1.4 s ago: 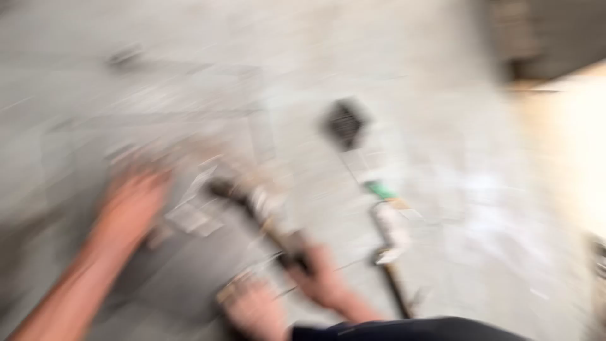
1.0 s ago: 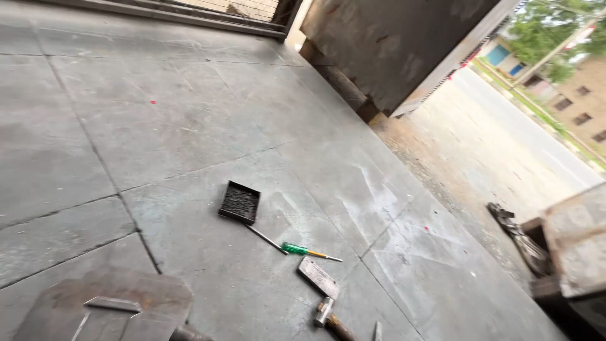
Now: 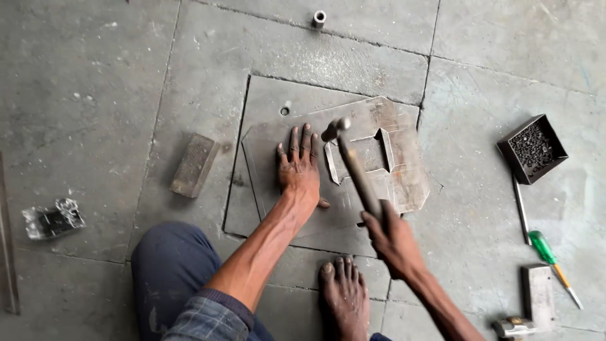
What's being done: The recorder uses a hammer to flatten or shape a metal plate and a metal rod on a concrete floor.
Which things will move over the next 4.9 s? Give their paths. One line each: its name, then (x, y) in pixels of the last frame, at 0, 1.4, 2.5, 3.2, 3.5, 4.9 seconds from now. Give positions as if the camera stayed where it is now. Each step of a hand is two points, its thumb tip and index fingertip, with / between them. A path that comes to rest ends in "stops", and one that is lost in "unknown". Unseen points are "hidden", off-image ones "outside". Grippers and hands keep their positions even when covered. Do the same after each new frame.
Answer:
metal plate with rectangular cutout: (333, 170) (339, 159) (337, 165) (335, 159) (334, 170) (338, 161)
ball-peen hammer with wooden handle: (358, 175) (401, 213) (385, 199) (375, 192) (367, 195) (368, 174)
left hand: (327, 214)/(314, 134) (332, 201)/(318, 127) (334, 205)/(321, 130) (333, 209)/(319, 135) stops
right hand: (362, 217)/(367, 217) (391, 250)/(403, 245) (381, 249)/(395, 245) (383, 230)/(397, 234) (377, 224)/(391, 226) (379, 204)/(394, 205)

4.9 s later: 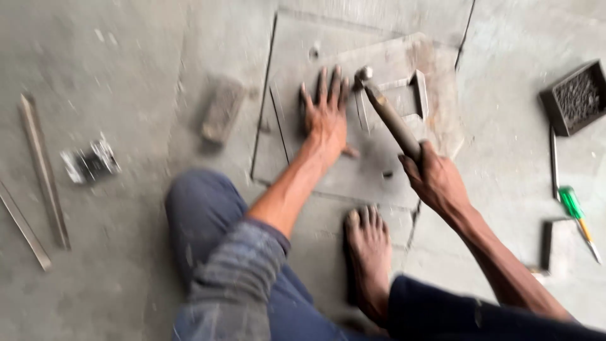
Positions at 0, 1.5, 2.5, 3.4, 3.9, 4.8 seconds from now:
metal plate with rectangular cutout: (365, 114) (347, 126) (343, 117) (341, 123) (345, 125) (342, 114)
ball-peen hammer with wooden handle: (396, 128) (414, 152) (384, 146) (393, 161) (381, 136) (393, 151)
left hand: (356, 167)/(346, 87) (337, 177)/(331, 99) (338, 172)/(330, 94) (330, 180)/(353, 131) (328, 186)/(329, 104) (325, 181)/(331, 100)
right hand: (406, 160)/(422, 163) (429, 184)/(436, 149) (395, 170)/(389, 143) (404, 186)/(401, 159) (395, 162)/(390, 142) (402, 180)/(399, 155)

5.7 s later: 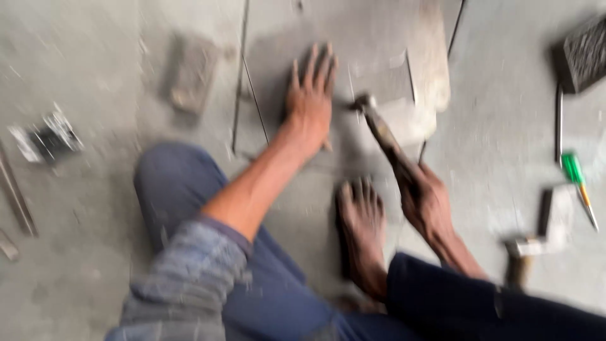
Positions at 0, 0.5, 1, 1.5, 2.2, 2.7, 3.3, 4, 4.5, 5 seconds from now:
metal plate with rectangular cutout: (347, 83) (346, 85) (345, 90) (344, 89) (348, 84) (345, 85) (345, 88) (351, 89) (338, 100) (483, 75)
ball-peen hammer with wooden handle: (390, 147) (393, 151) (395, 142) (384, 130) (404, 177) (402, 192) (424, 194) (414, 172) (418, 216) (418, 216)
dark rectangular steel block: (193, 76) (193, 76) (193, 76) (193, 76) (193, 76) (193, 76) (193, 76) (193, 76) (195, 62) (328, 53)
left hand: (324, 156)/(333, 60) (321, 156)/(333, 60) (324, 158)/(332, 60) (324, 159)/(332, 64) (338, 121)/(333, 47) (331, 46)/(307, 12) (327, 138)/(327, 79) (322, 113)/(321, 55) (206, 56)/(168, 5) (305, 34)/(293, 30)
right hand: (404, 178)/(400, 151) (408, 179)/(404, 153) (407, 175)/(405, 146) (397, 153)/(389, 127) (414, 205)/(410, 188) (408, 226)/(408, 210) (432, 218)/(433, 195) (419, 186)/(421, 167) (424, 111)/(442, 101) (339, 194)/(338, 176)

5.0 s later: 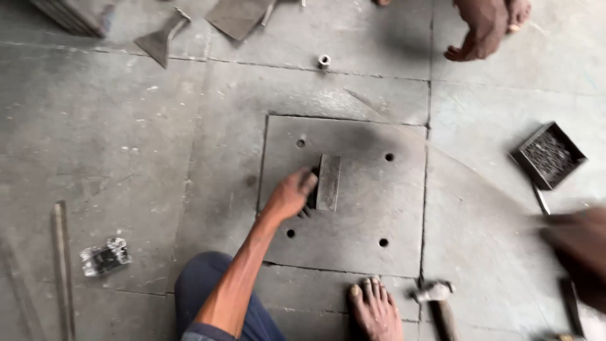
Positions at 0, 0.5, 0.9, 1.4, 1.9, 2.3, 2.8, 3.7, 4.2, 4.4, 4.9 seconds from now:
metal plate with rectangular cutout: (454, 180) (352, 186) (357, 170) (352, 157) (346, 158) (347, 157) (346, 161) (344, 157) (346, 166) (344, 158) (343, 163)
ball-peen hammer with wooden handle: (441, 314) (441, 314) (441, 314) (441, 314) (424, 332) (398, 200) (374, 202) (377, 221) (392, 221) (367, 214) (376, 196)
left hand: (308, 175)/(300, 172) (310, 162)/(298, 161) (313, 158)/(295, 162) (316, 164)/(302, 182) (315, 164)/(305, 181) (316, 163)/(304, 174) (316, 164)/(304, 176) (315, 167)/(308, 187) stops
right hand: (363, 302)/(359, 283) (399, 249)/(404, 235) (415, 200)/(413, 203) (413, 190)/(412, 199) outside (398, 254)/(406, 223) (378, 224)/(383, 195) (387, 249)/(394, 224) (400, 250)/(409, 222) (385, 236)/(397, 210) (376, 219)/(390, 197)

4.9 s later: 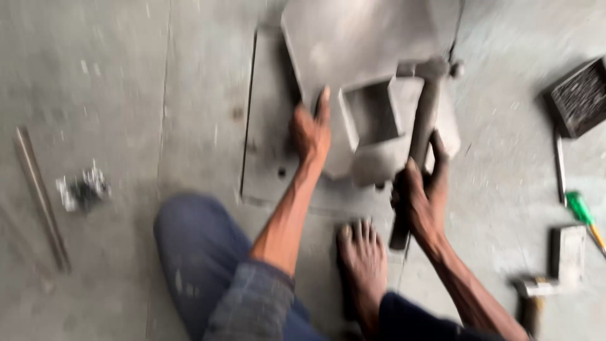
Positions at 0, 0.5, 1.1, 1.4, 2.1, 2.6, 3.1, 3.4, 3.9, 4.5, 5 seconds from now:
metal plate with rectangular cutout: (369, 83) (366, 77) (365, 79) (364, 80) (368, 79) (362, 89) (362, 89) (355, 86) (360, 83) (357, 81) (236, 70)
ball-peen hammer with wooden handle: (419, 147) (430, 168) (426, 180) (440, 178) (394, 188) (437, 160) (393, 167) (413, 182) (391, 204) (399, 202) (437, 284)
left hand: (329, 91)/(317, 112) (326, 85)/(312, 105) (323, 86)/(312, 114) (323, 89)/(312, 114) (323, 88)/(311, 112) (321, 92)/(312, 113) (322, 93)/(312, 113) (316, 91)/(306, 112) (316, 90)/(307, 104) (316, 88)/(305, 103) (195, 31)/(165, 75)
right hand: (401, 164)/(422, 136) (420, 192)/(443, 155) (408, 203)/(436, 174) (410, 204)/(440, 177) (401, 197)/(427, 167) (414, 173)/(434, 148) (396, 173)/(406, 140) (409, 187)/(418, 155) (394, 194)/(426, 163) (389, 217)/(404, 169) (400, 227)/(427, 190)

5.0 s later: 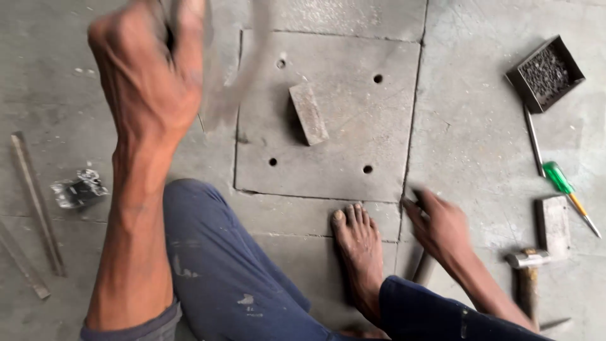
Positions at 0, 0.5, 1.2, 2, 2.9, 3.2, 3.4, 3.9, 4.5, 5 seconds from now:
metal plate with rectangular cutout: (227, 52) (315, 70) (317, 134) (343, 130) stops
ball-peen hammer with wooden handle: (426, 260) (427, 254) (427, 254) (427, 254) (429, 272) (425, 223) (364, 186) (362, 165) (353, 157) (385, 169)
dark rectangular steel block: (308, 114) (400, 148) (477, 169) (358, 179) (295, 136) (301, 138) (294, 150) (290, 146) (291, 146) (296, 151)
left hand: (191, 13)/(165, 55) (247, 115)/(233, 124) (287, 119)/(271, 123) (350, 188)/(333, 170) (318, 138)/(273, 115) (305, 111)/(272, 94) (279, 110)/(271, 105) (267, 108)/(264, 97) (268, 104)/(272, 93) (289, 106)/(284, 102)
right hand: (388, 207)/(411, 171) (341, 210)/(344, 189) (395, 251)/(400, 236) (354, 172)/(369, 161) (421, 297)/(439, 282) (415, 227)/(429, 200) (356, 179)/(366, 162) (357, 158)/(361, 137) (346, 151)/(346, 131) (376, 161)/(375, 170)

